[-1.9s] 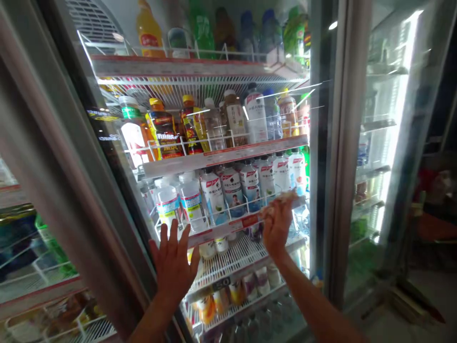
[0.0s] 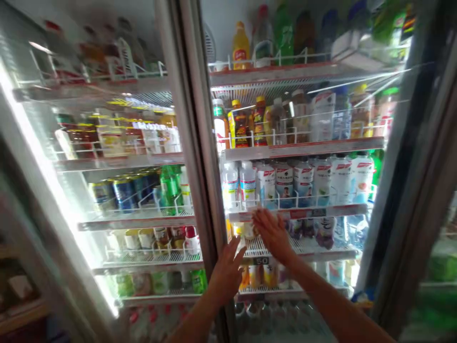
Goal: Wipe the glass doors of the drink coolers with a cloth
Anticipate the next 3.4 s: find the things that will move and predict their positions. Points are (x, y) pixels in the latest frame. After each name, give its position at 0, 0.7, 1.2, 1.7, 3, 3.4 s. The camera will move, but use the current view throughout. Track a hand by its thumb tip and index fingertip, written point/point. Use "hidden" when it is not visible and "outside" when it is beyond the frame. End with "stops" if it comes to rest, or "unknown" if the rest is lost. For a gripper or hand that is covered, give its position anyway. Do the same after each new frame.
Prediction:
crumpled beige cloth: (256, 221) (151, 250) (142, 212) (182, 174) (166, 194) (76, 174)
left hand: (233, 266)/(245, 248) (150, 274)/(153, 248) (164, 255)/(172, 245) (208, 252)/(206, 237) (157, 202)/(161, 189) (105, 187)/(92, 172)
right hand: (259, 227)/(250, 218) (167, 248)/(140, 247) (155, 223)/(138, 219) (185, 184)/(172, 164) (168, 175)/(153, 155) (153, 171)/(139, 149)

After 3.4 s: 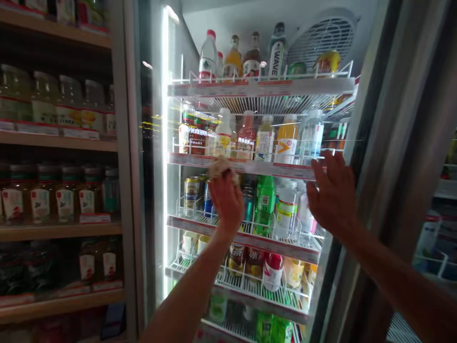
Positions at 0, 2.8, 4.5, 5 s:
crumpled beige cloth: (221, 170) (152, 174) hidden hidden
left hand: (241, 189)/(237, 171) (180, 205)/(174, 189) unknown
right hand: (311, 184)/(318, 155) (307, 193)/(316, 172) (305, 189)/(308, 170) (309, 193)/(309, 173)

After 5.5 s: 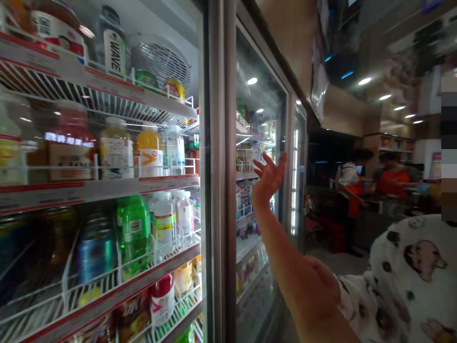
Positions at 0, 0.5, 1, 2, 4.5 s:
crumpled beige cloth: hidden (172, 169) (146, 166) hidden (177, 245)
right hand: (265, 167)/(284, 153) (241, 148)/(248, 121) (180, 156)/(181, 137) (181, 160)/(182, 143) (153, 267)/(147, 250)

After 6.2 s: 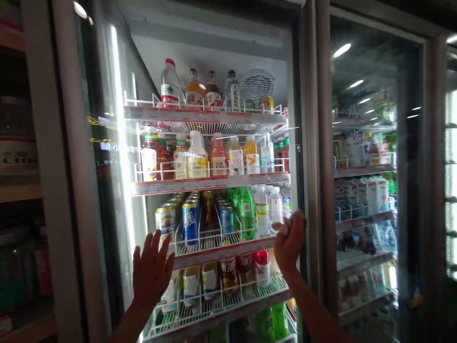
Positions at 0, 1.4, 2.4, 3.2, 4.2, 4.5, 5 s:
crumpled beige cloth: (290, 224) (229, 235) (190, 263) (247, 256) (230, 242) (212, 247) (227, 219)
left hand: (172, 252)/(171, 237) (141, 278)/(143, 257) (137, 297)/(140, 279) (158, 292)/(151, 271) (159, 292)/(152, 271) (159, 293)/(152, 271) (178, 246)/(166, 227)
right hand: (275, 233)/(286, 217) (224, 249)/(227, 230) (189, 280)/(182, 261) (242, 268)/(239, 250) (229, 257)/(220, 239) (219, 261)/(209, 244) (228, 233)/(220, 216)

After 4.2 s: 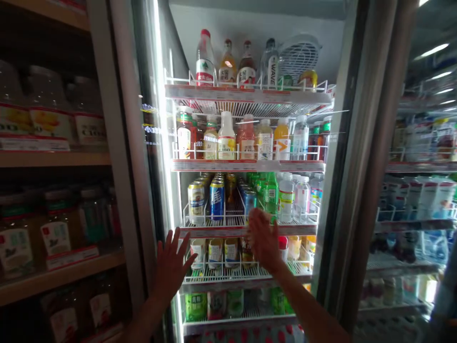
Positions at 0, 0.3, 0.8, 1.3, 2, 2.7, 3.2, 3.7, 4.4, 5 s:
crumpled beige cloth: (257, 221) (239, 223) (256, 200) (282, 176) (242, 170) (320, 129) (283, 140) (243, 151) (232, 134) (293, 122)
left hand: (193, 251)/(189, 233) (193, 251)/(188, 233) (210, 217)/(202, 199) (210, 215)/(203, 197) unknown
right hand: (254, 234)/(249, 217) (245, 236)/(238, 220) (255, 213)/(251, 196) (268, 189)/(272, 169) (255, 181)/(246, 164) (297, 134)/(310, 113) unknown

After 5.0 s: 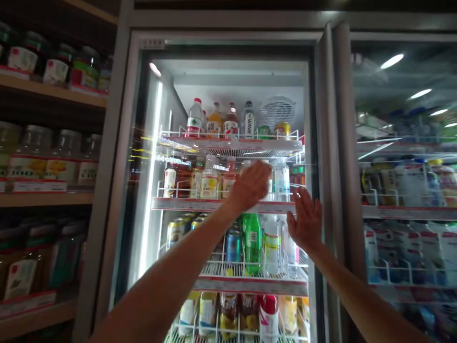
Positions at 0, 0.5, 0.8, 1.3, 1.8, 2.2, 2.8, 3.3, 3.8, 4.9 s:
crumpled beige cloth: (258, 170) (216, 150) (251, 166) (250, 179) (278, 182) (275, 179) (142, 164) (150, 176) (225, 172) (240, 151)
left hand: (257, 181)/(261, 164) (226, 161)/(224, 145) (241, 173)/(246, 157) (244, 189)/(249, 172) (270, 191)/(277, 177) (262, 183)/(270, 167) (177, 174)/(170, 159) (175, 184)/(164, 167) (230, 193)/(232, 174) (257, 171)/(257, 154)
right hand: (287, 211)/(293, 192) (290, 198)/(296, 179) (288, 198)/(295, 178) (291, 199)/(296, 181) (298, 202)/(304, 186) (297, 203)/(303, 186) (297, 204)/(304, 188) (299, 207)/(304, 189) (300, 206)/(303, 189) (304, 207)/(313, 189)

